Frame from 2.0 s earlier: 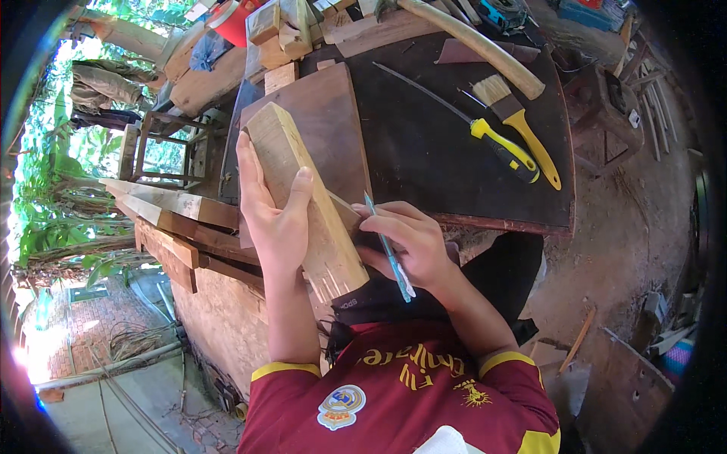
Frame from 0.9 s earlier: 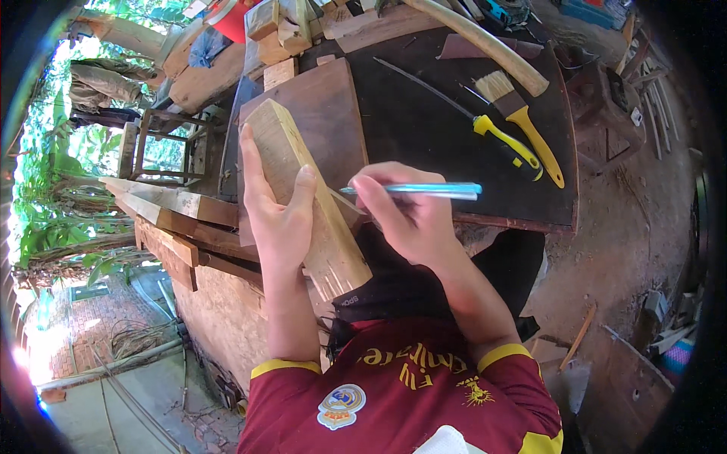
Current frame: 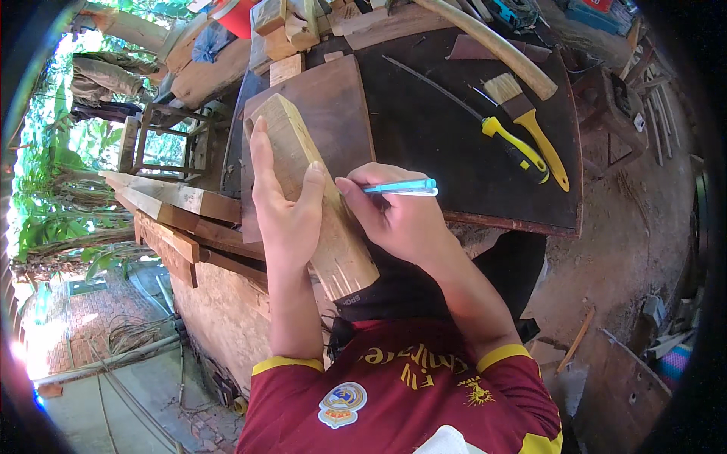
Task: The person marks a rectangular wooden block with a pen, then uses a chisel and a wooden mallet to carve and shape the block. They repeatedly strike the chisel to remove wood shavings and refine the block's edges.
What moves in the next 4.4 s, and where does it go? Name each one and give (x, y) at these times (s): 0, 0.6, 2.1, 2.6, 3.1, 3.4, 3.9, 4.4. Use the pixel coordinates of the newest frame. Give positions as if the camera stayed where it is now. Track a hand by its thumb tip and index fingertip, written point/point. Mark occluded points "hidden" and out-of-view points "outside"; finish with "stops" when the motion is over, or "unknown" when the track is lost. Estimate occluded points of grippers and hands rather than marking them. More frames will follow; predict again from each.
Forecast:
long wooden block mallet: hidden hidden (311, 199) (317, 196) (340, 178) (424, 149) (451, 143) (451, 143)
blue pen: (392, 187) (398, 194) (401, 187) (422, 212) (410, 259) (479, 247) (603, 443) hidden
right hand: (344, 188)/(357, 191) (348, 201)/(365, 202) (345, 199)/(361, 198) (360, 211)/(375, 176) (360, 257)/(397, 252) (432, 224)/(474, 238) (541, 452)/(578, 426) unknown

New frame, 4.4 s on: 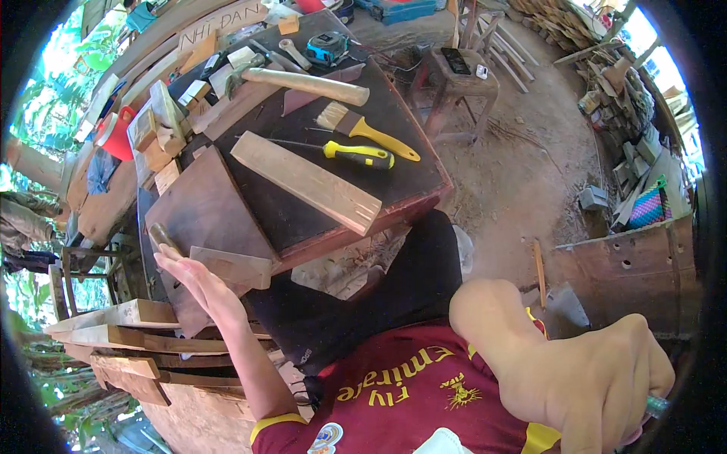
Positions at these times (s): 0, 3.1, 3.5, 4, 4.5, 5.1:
blue pen: hidden hidden (441, 232) (412, 237) (408, 222) (407, 219)
short rectangular wooden block: (232, 269) (232, 269) (232, 269) (228, 262) (227, 255) (226, 252)

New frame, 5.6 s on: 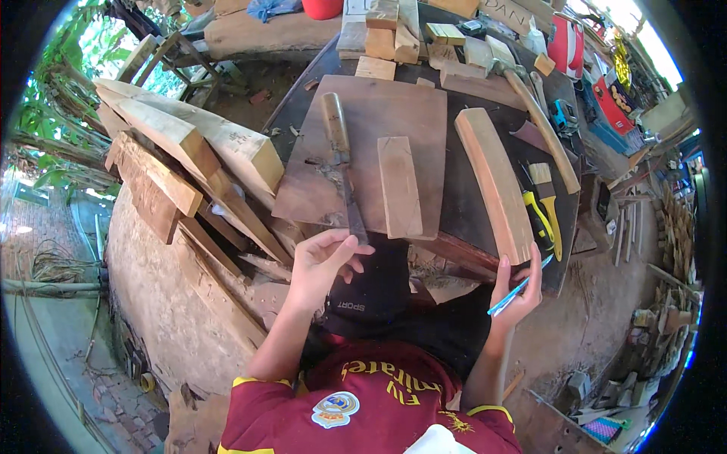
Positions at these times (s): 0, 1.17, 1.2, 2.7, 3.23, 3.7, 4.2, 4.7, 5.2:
blue pen: (519, 287) (518, 287) (519, 288) (584, 335) (569, 348) (571, 328) (589, 326) (566, 319) (559, 328)
short rectangular wooden block: (400, 187) (400, 187) (400, 187) (400, 187) (376, 144) (295, 165) (305, 167) (330, 170) (326, 182)
wooden-handled chisel: (343, 163) (343, 165) (344, 165) (520, 339) (513, 340) (510, 325) (515, 313) (491, 303) (488, 317)
left hand: (352, 239)/(356, 237) (372, 239)/(376, 247) (372, 239)/(375, 247) (433, 313)/(442, 303) (371, 184)/(352, 141) (294, 209)/(253, 185) (304, 214)/(271, 196) (337, 223)/(345, 187) (375, 204)/(376, 172)
right hand: (507, 257)/(537, 242) (506, 259)/(535, 244) (507, 258)/(536, 244) (599, 325)/(594, 315) (583, 328)/(578, 322) (581, 305)/(579, 301) (602, 295)/(599, 292) (580, 287)/(578, 283) (567, 298)/(566, 297)

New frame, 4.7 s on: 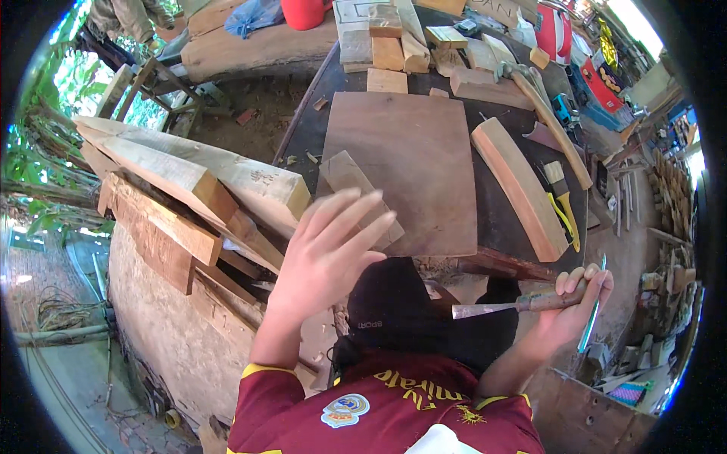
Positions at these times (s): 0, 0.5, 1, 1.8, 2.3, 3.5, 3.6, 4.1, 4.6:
blue pen: (593, 306) (587, 315) (592, 342) (556, 321) (570, 306) (566, 317) stops
short rectangular wooden block: (361, 199) (358, 211) (362, 217) (362, 217) (364, 218) (326, 213) (324, 212) (367, 219) (356, 224)
wooden-handled chisel: (526, 303) (523, 315) (534, 335) (517, 317) (515, 304) stops
left hand: (377, 253)/(384, 217) (410, 227)/(410, 196) (411, 244)/(381, 162) (348, 260)/(340, 241) (359, 245)/(358, 200) (343, 227)/(311, 213) (339, 224)/(305, 211) (355, 246)/(370, 201) (407, 238)/(414, 206)
right hand: (602, 276)/(599, 273) (590, 287)/(590, 285) (594, 314)/(593, 312) (530, 317)/(536, 319) (555, 300)/(555, 299) (550, 305)/(553, 308) (550, 303)/(552, 308) stops

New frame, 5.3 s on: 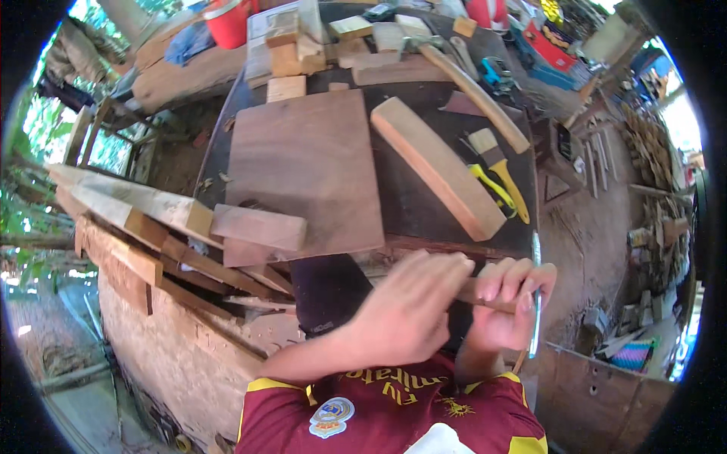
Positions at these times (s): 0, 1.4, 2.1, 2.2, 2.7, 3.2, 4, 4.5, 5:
blue pen: (536, 295) (398, 181) (385, 183) stops
wooden-handled chisel: (471, 291) (391, 275) (389, 265) (391, 264) (384, 266) (382, 249) (372, 244) (353, 258) (355, 253)
left hand: (431, 310)/(461, 264) (439, 330)/(451, 315) (445, 310)/(452, 292) (448, 307)/(455, 289) (447, 305)/(450, 282) (444, 276)/(447, 254) (433, 271)/(433, 248) (420, 287)/(412, 264) (416, 291)/(403, 265)
right hand: (525, 303)/(528, 286) (419, 190)/(402, 140) (461, 206)/(474, 173) (459, 205)/(474, 172) (458, 204)/(474, 172) (457, 208)/(481, 176) (459, 208)/(481, 169) (452, 210)/(478, 176) (465, 213)/(488, 179)

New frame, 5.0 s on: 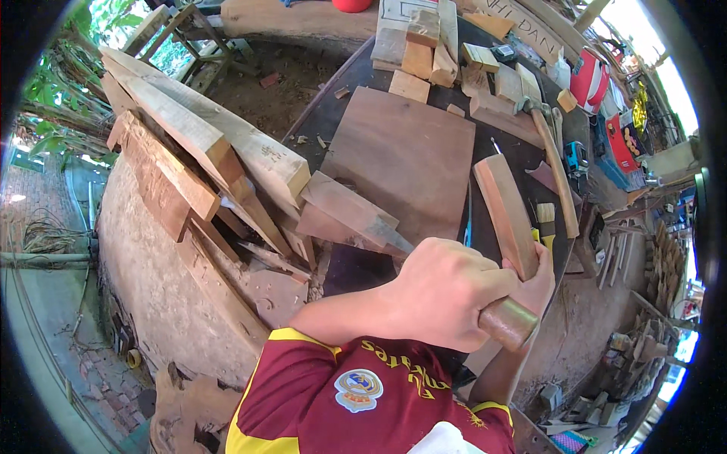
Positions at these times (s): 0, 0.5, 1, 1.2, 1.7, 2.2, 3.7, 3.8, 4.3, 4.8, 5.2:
long wooden block mallet: (508, 216) (608, 276) (616, 280) (602, 329) (589, 302) (593, 352) (587, 338) (566, 279) (567, 304) (482, 324) (485, 325)
wooden-handled chisel: (443, 272) (447, 262) (456, 250) (462, 250) (458, 255) (443, 246) (455, 249) (454, 248) (418, 237) (416, 401) (452, 444)
left hand: (475, 318)/(481, 298) (488, 301)/(486, 284) (497, 292)/(496, 275) (501, 296)/(501, 279) (495, 301)/(495, 286) (482, 281)/(481, 268) (499, 281)/(499, 270) (497, 279)/(498, 268) (459, 254)/(457, 246) outside unknown
right hand: (507, 262)/(535, 243) (532, 312)/(581, 293) (542, 316)/(604, 320) (536, 322)/(600, 339) (523, 337)/(584, 342) (544, 336)/(594, 347) (521, 320)/(578, 328) (502, 313)/(562, 315) (504, 319)/(556, 316) (439, 342)/(474, 336) (443, 337)/(474, 331)

